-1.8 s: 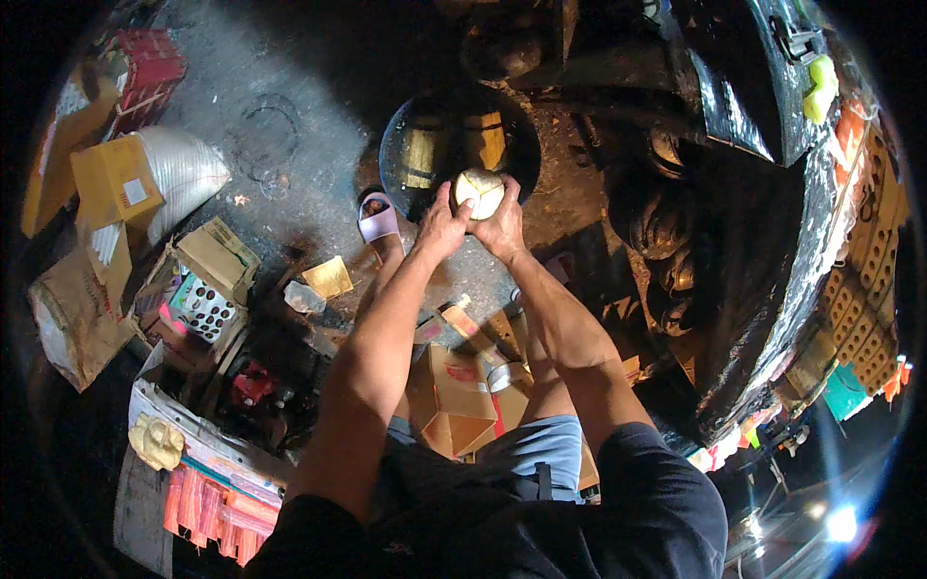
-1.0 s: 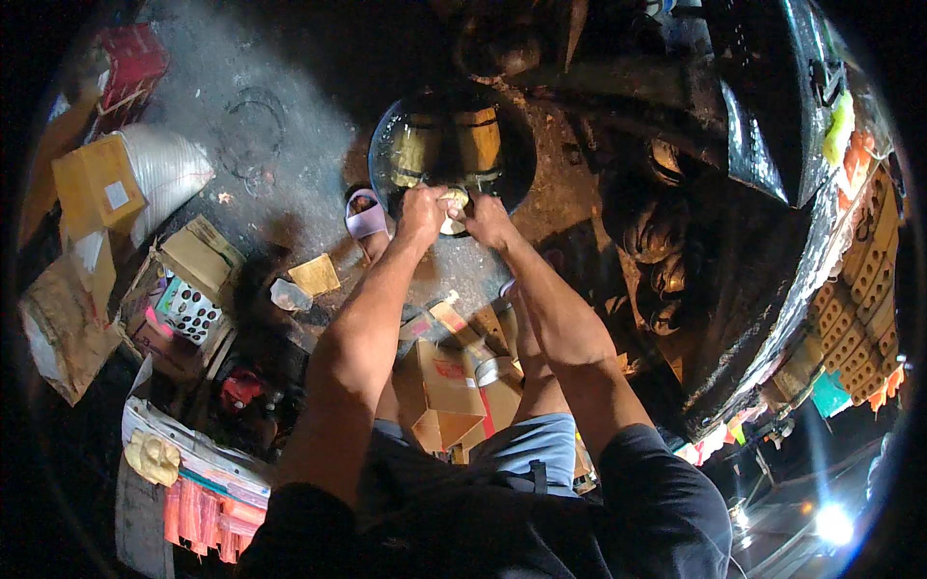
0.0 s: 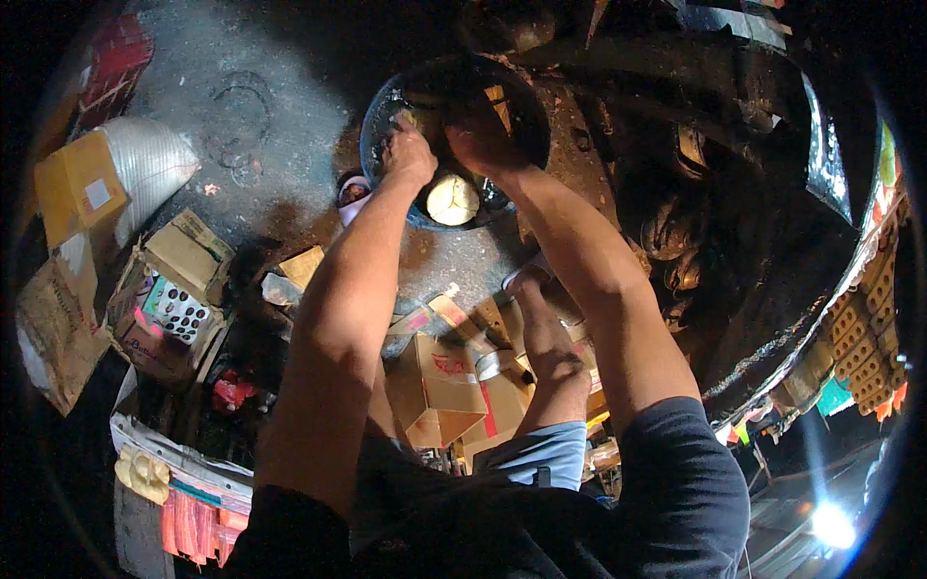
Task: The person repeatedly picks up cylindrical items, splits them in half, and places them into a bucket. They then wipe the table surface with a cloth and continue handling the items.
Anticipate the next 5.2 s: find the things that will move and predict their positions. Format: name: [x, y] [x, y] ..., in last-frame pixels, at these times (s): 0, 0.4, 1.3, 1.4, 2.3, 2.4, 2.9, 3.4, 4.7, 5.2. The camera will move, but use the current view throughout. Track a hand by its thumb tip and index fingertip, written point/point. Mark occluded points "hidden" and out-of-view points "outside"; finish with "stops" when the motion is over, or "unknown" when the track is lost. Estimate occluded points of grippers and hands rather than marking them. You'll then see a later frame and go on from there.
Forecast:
yellow cylindrical mold with black bands: [452, 200] [445, 207] hidden hidden [410, 144] [410, 144] [410, 144] [400, 143] [408, 135] [408, 135]
yellow cylindrical mold with black bands: [413, 123] [417, 119] [411, 139] [416, 147] [450, 195] [477, 194] [484, 173] [469, 177] [453, 185] [450, 188]
yellow cylindrical mold with black bands: [490, 113] [480, 121] [480, 121] [480, 121] [439, 110] [465, 107] [478, 108] stops
left hand: [424, 155]/[392, 113] [418, 141]/[383, 106] [430, 157]/[375, 116] [439, 161]/[382, 131] [476, 210]/[438, 179] [491, 204]/[458, 176] [495, 173]/[480, 145] [424, 157]/[387, 152] [460, 189]/[428, 194] [438, 186]/[417, 185]
right hand: [443, 125]/[440, 104] [418, 183]/[446, 184] [444, 179]/[449, 164] [455, 168]/[459, 148] [418, 110]/[419, 95] [445, 105]/[453, 94] [486, 171]/[485, 131] [451, 209]/[469, 147] [448, 167]/[446, 158] [454, 171]/[473, 148]

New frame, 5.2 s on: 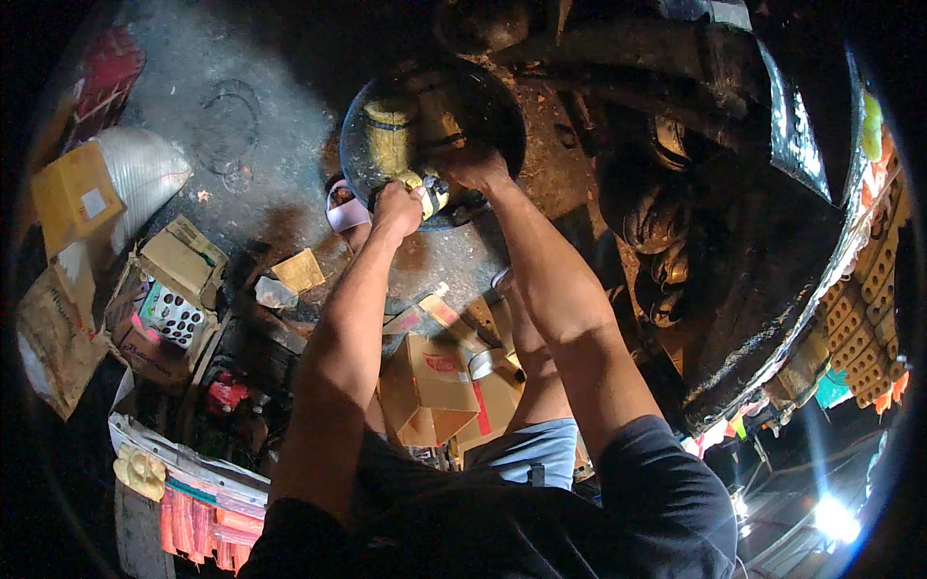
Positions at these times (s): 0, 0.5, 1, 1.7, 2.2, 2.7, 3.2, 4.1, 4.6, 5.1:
yellow cylindrical mold with black bands: [432, 188] [435, 187] [456, 172] [451, 177] [476, 176] stops
left hand: [421, 187]/[401, 186] [424, 187]/[408, 187] [433, 179]/[436, 176] [430, 177]/[419, 180] [400, 152]/[371, 111] [408, 163]/[379, 116] [434, 163]/[421, 123] [233, 212]/[219, 209] [367, 280]/[303, 251] [682, 356]/[685, 291]
right hand: [437, 171]/[456, 148] [443, 157]/[446, 151] [455, 186]/[478, 171] [457, 191]/[469, 160] [430, 135]/[437, 113] [454, 125]/[458, 102] [435, 183]/[435, 136] [591, 390]/[593, 370] [729, 379]/[734, 365] [759, 363]/[762, 361]

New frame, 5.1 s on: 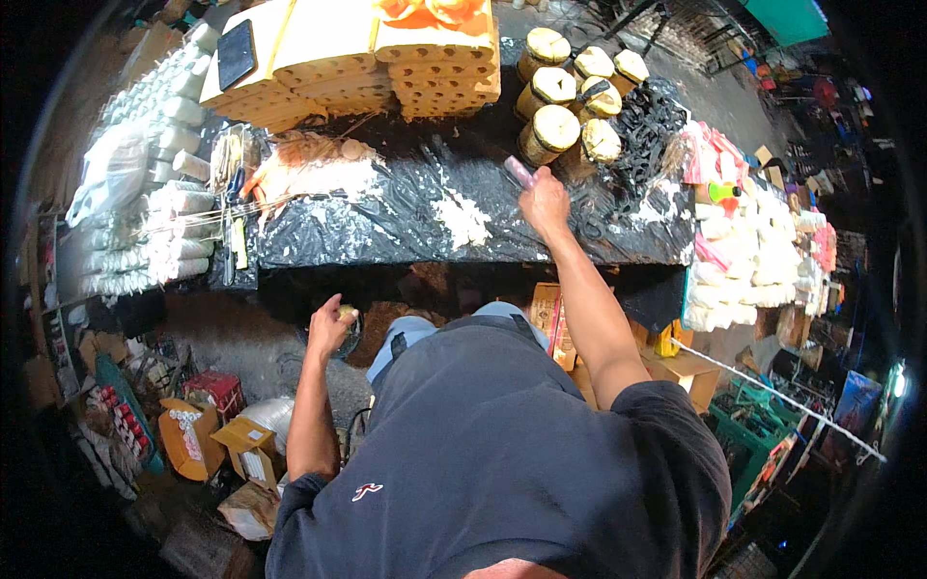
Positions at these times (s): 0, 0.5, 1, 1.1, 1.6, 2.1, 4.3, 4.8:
small clear plastic packet with pink contents: [519, 174] [467, 202] [509, 154] [497, 155] [497, 155] [497, 155] hidden hidden
left hand: [354, 313]/[338, 297] [396, 287]/[389, 268] [362, 275]/[358, 254] [353, 268]/[349, 257] [393, 239]/[389, 233] [493, 275]/[492, 236] [238, 499]/[260, 515] [236, 502]/[251, 515]
right hand: [531, 187]/[538, 179] [473, 221]/[483, 216] [514, 174]/[535, 156] [496, 192]/[517, 175] [497, 233]/[503, 222] [514, 258]/[520, 225] [231, 492]/[236, 492] [203, 491]/[206, 488]

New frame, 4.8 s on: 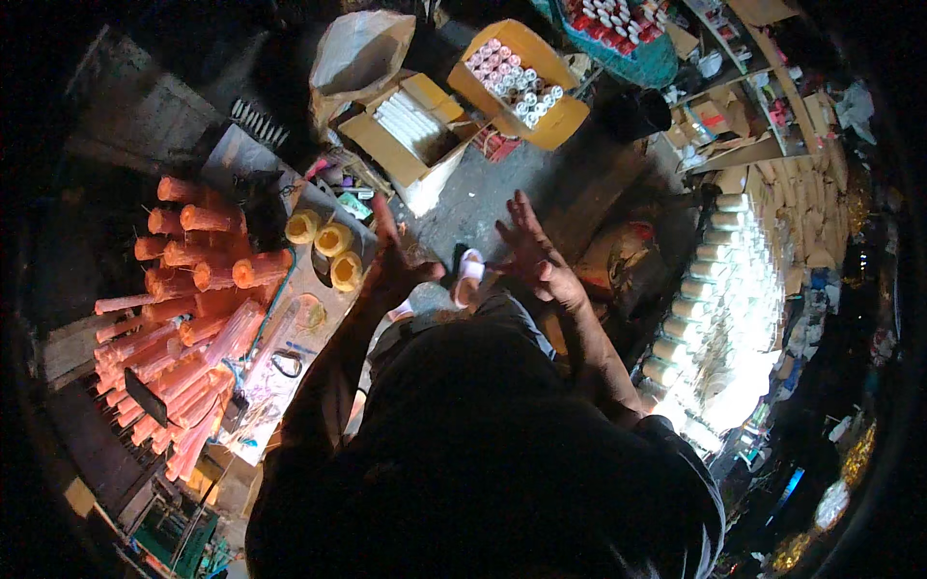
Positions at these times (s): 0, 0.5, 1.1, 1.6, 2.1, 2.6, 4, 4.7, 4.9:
light gray cloth: hidden hidden hidden [790, 263] [790, 263] [790, 263] [791, 278] [819, 247] [820, 228]
left hand: [440, 271]/[379, 203] [527, 224]/[506, 222] [639, 137]/[628, 136] [664, 123]/[657, 113] [715, 109]/[708, 103] [723, 98]/[720, 93] [768, 199]/[766, 196] [794, 236]/[790, 242] [795, 218]/[792, 215]
right hand: [518, 263]/[500, 217] [593, 247]/[593, 243] [660, 172]/[657, 174] [687, 129]/[683, 123] [725, 108]/[718, 108] [784, 107]/[777, 110] [766, 278]/[764, 283] [790, 241]/[798, 245] [802, 230]/[801, 233]

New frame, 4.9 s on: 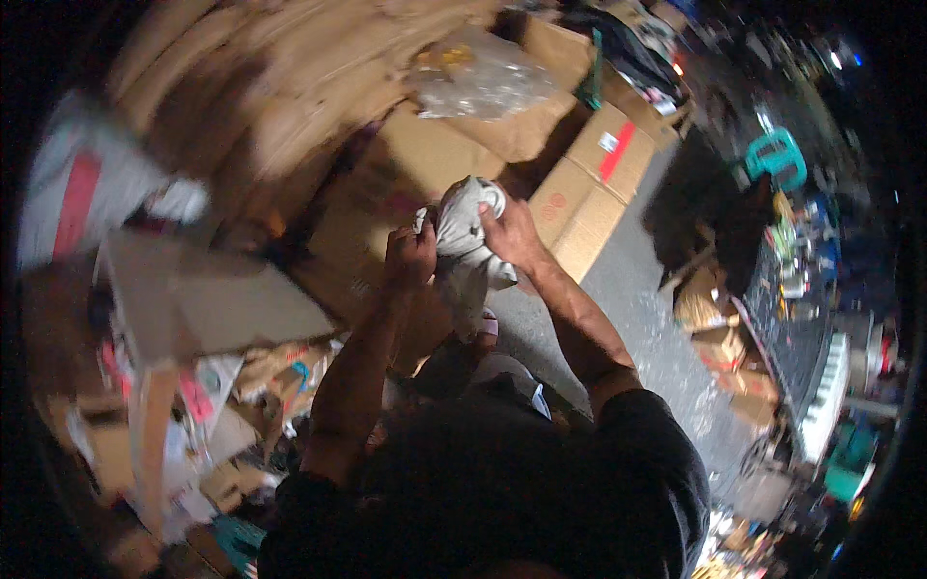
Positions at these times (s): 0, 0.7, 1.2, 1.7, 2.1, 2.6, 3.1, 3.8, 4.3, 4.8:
light gray cloth: [468, 239] [259, 522] outside outside outside outside outside outside outside outside
left hand: [433, 225]/[423, 216] [268, 460]/[248, 453] outside outside outside outside outside outside outside outside
right hand: [474, 210]/[481, 192] [296, 413]/[282, 400] [293, 551]/[286, 549] outside outside outside outside outside outside outside

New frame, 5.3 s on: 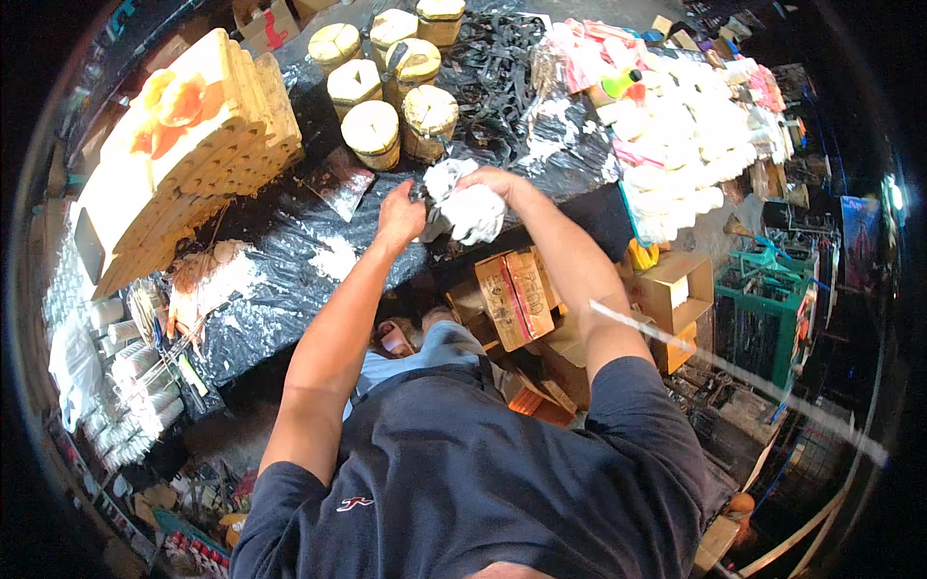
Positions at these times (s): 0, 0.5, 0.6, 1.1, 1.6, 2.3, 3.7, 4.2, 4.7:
light gray cloth: [463, 201] [511, 155] [497, 195] [371, 238] [301, 275] [318, 248] [567, 172] [406, 218] [570, 201]
left hand: [416, 201]/[407, 183] [370, 229]/[346, 205] [361, 260]/[348, 232] [332, 278]/[341, 256] [275, 334]/[265, 311] [277, 365]/[260, 345] [328, 218]/[327, 186] [431, 157]/[407, 102] [486, 192]/[505, 167]
right hand: [452, 188]/[449, 189] [505, 157]/[515, 111] [493, 196]/[502, 150] [371, 240]/[377, 192] [287, 291]/[292, 242] [306, 270]/[310, 225] [576, 166]/[587, 152] [398, 216]/[417, 178] [586, 218]/[597, 189]

